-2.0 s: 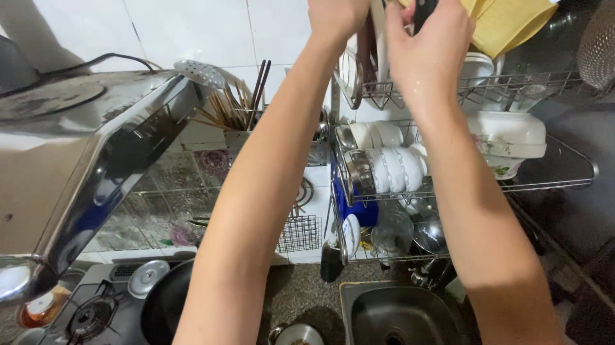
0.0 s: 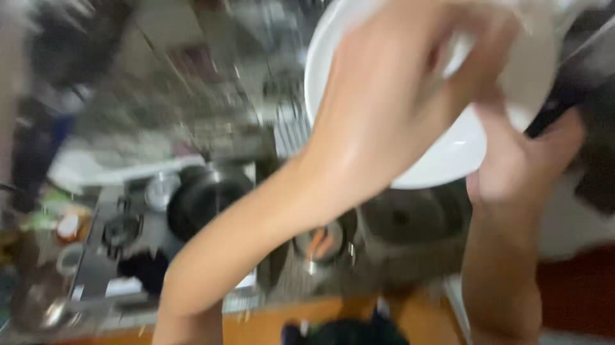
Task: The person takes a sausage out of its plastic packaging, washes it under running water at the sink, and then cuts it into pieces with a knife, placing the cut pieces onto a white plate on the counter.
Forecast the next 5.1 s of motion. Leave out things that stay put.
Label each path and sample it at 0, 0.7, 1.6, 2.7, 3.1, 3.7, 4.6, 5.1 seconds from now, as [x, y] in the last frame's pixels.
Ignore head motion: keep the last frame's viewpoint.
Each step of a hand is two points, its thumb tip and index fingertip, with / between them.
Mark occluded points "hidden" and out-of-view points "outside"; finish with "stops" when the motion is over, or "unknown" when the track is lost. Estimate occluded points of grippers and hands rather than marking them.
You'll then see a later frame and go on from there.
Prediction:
white plate: [432, 86] [346, 241] [320, 240] [308, 253] stops
black-handled knife: [567, 94] [386, 233] [366, 228] [356, 237] [358, 255] [315, 312] [321, 307] [324, 318]
sausage with rounded tip: [326, 246] [326, 246] [326, 246] [306, 200] [302, 271] [267, 323] [279, 308] [286, 306]
small sausage end piece: hidden hidden [332, 258] [319, 271] stops
left hand: [457, 103]/[443, 84] [323, 264]/[325, 258] [318, 254]/[316, 242] [314, 247]/[313, 243] [301, 285]/[308, 266] [275, 331]/[276, 311] [297, 314]/[297, 289] [296, 313]/[288, 279]
right hand: [478, 92]/[500, 62] [359, 244]/[370, 244] [341, 244]/[352, 247] [349, 254]/[348, 264] [357, 282]/[348, 300] outside [334, 336]/[331, 334] [334, 342]/[335, 338]

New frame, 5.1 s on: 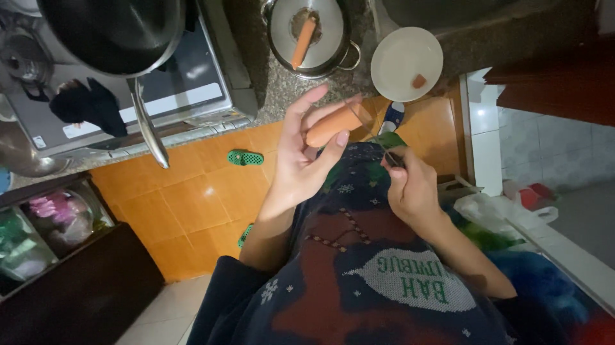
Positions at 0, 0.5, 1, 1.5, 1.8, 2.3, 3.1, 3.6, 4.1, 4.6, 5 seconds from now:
black-handled knife: [375, 137] [364, 139] [348, 118] [347, 108] [352, 104] [353, 101] [353, 113] [352, 112] [354, 104] [352, 104] [358, 114]
sausage with rounded tip: [333, 126] [339, 128] [336, 112] [335, 95] [336, 98] [339, 97] [344, 93] [344, 94] [351, 98] [342, 100] [338, 94]
left hand: [343, 135]/[325, 88] [350, 129]/[348, 108] [335, 109]/[331, 99] [332, 96]/[330, 83] [333, 99]/[331, 82] [333, 97]/[329, 85] [335, 96]/[331, 85] [332, 101]/[333, 85] [339, 101]/[338, 87] [335, 101]/[334, 84] [341, 105]/[332, 84]
right hand: [392, 163]/[388, 157] [381, 160]/[381, 154] [354, 141]/[355, 138] [350, 129]/[359, 124] [358, 127]/[365, 120] [361, 126]/[366, 110] [360, 136]/[367, 133] [361, 139]/[370, 138] [357, 130]/[366, 136] [356, 128]/[364, 127] [370, 139]/[381, 137]

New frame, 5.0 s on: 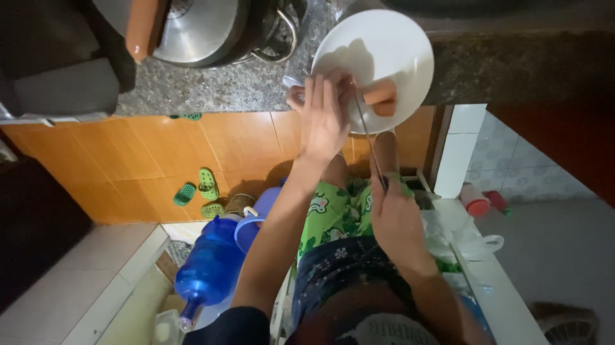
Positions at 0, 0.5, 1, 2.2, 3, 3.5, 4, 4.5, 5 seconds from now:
black-handled knife: [367, 136] [433, 141] [384, 184] [367, 190] [362, 181] [350, 188] [351, 202] [370, 218] [372, 210]
sausage with rounded tip: [342, 82] [360, 140] [348, 201] [324, 198] [345, 212] [311, 197] [290, 206] [320, 271] [340, 252]
left hand: [344, 112]/[336, 78] [352, 149]/[356, 126] [350, 219]/[345, 176] [318, 214]/[325, 172] [338, 220]/[338, 192] [311, 207]/[310, 174] [289, 223]/[284, 184] [321, 279]/[316, 258] [344, 268]/[346, 236]
right hand: [375, 182]/[391, 179] [424, 202]/[404, 206] [397, 236]/[388, 219] [387, 240]/[382, 225] [389, 249]/[375, 245] [381, 249]/[371, 252] [383, 247]/[378, 246] [387, 256]/[378, 243] [386, 260]/[375, 242]

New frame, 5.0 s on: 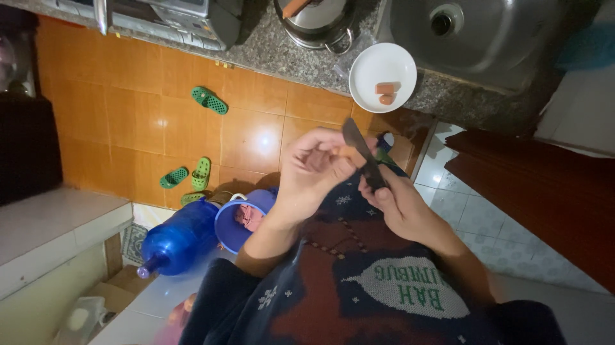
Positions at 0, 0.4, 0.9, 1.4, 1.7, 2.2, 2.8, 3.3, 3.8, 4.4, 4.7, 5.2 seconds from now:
black-handled knife: [364, 156] [356, 146] [370, 147] [370, 149] [366, 146] [371, 139] [366, 149] [376, 135] [386, 124] [386, 124] [368, 132] [363, 138]
sausage with rounded tip: [350, 155] [325, 129] [346, 138] [346, 140] [345, 139] [359, 151] [345, 139] [362, 136] [368, 129] [375, 138] [359, 136] [352, 130]
left hand: [353, 167]/[354, 142] [322, 140]/[321, 119] [330, 145]/[335, 127] [339, 150]/[339, 130] [339, 147]/[339, 125] [351, 157]/[350, 142] [337, 141]/[333, 122] [354, 141]/[353, 131] [350, 129]/[360, 120] [365, 147]/[364, 128] [351, 140]/[350, 122] [348, 132]/[349, 116]
right hand: [377, 189]/[365, 189] [386, 181]/[376, 186] [385, 192]/[365, 191] [387, 192]/[371, 190] [384, 189]/[373, 188] [389, 185]/[375, 188] [388, 191]/[376, 201] [391, 184]/[373, 200] [399, 177]/[375, 196] [400, 174]/[375, 196] [392, 179]/[371, 203] [386, 180]/[367, 200]

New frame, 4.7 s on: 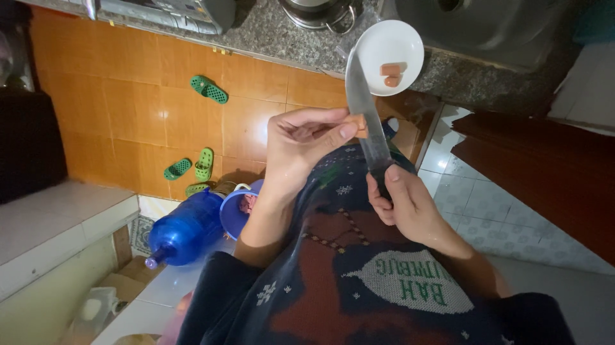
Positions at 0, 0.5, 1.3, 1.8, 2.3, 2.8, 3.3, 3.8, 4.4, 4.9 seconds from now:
black-handled knife: [366, 121] [361, 127] [398, 72] [377, 67] [372, 87] [388, 107] [387, 116] [378, 111] stops
cylindrical sausage chunk: [390, 70] [390, 70] [390, 70] outside outside [417, 28] [408, 30] [412, 17] [420, 11] [422, 18]
left hand: [348, 130]/[346, 111] [345, 122]/[345, 105] [328, 84]/[325, 78] [332, 84]/[337, 64] [355, 87]/[351, 70] [370, 96]/[379, 85] [355, 100]/[376, 85] [346, 99]/[356, 84] [349, 95]/[357, 83] [347, 92]/[351, 91]
right hand: [392, 168]/[372, 194] [387, 169]/[368, 191] [405, 97]/[389, 116] [383, 94]/[372, 113] [379, 120]/[374, 125] [399, 136]/[380, 152] [392, 147]/[379, 152] [383, 144]/[374, 148] stops

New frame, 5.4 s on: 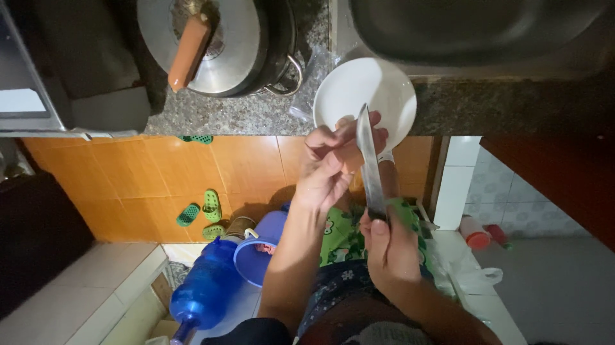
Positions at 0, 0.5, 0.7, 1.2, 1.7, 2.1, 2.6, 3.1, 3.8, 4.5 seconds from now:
black-handled knife: [370, 167] [378, 182] [382, 160] [377, 148] [377, 142] [384, 128] [381, 117] [350, 123] [349, 168] [351, 165]
cylindrical sausage chunk: [352, 153] [359, 162] [370, 131] [362, 133] [361, 158] [369, 161] [367, 159] [340, 151] [333, 140] [326, 130]
left hand: [332, 159]/[333, 146] [355, 178]/[354, 109] [366, 147]/[362, 117] [345, 117]/[380, 108] [355, 151]/[371, 133] [363, 158]/[375, 142] [360, 152]/[373, 136] [364, 138]/[369, 118] [345, 123]/[333, 92] [311, 112]/[330, 93]
right hand: [375, 219]/[368, 223] [378, 234]/[364, 247] [368, 211]/[354, 215] [368, 197]/[358, 200] [367, 198]/[355, 203] [373, 192]/[358, 198] [375, 183]/[365, 163] [363, 183]/[346, 204] [378, 203]/[367, 228] [375, 195]/[362, 221]

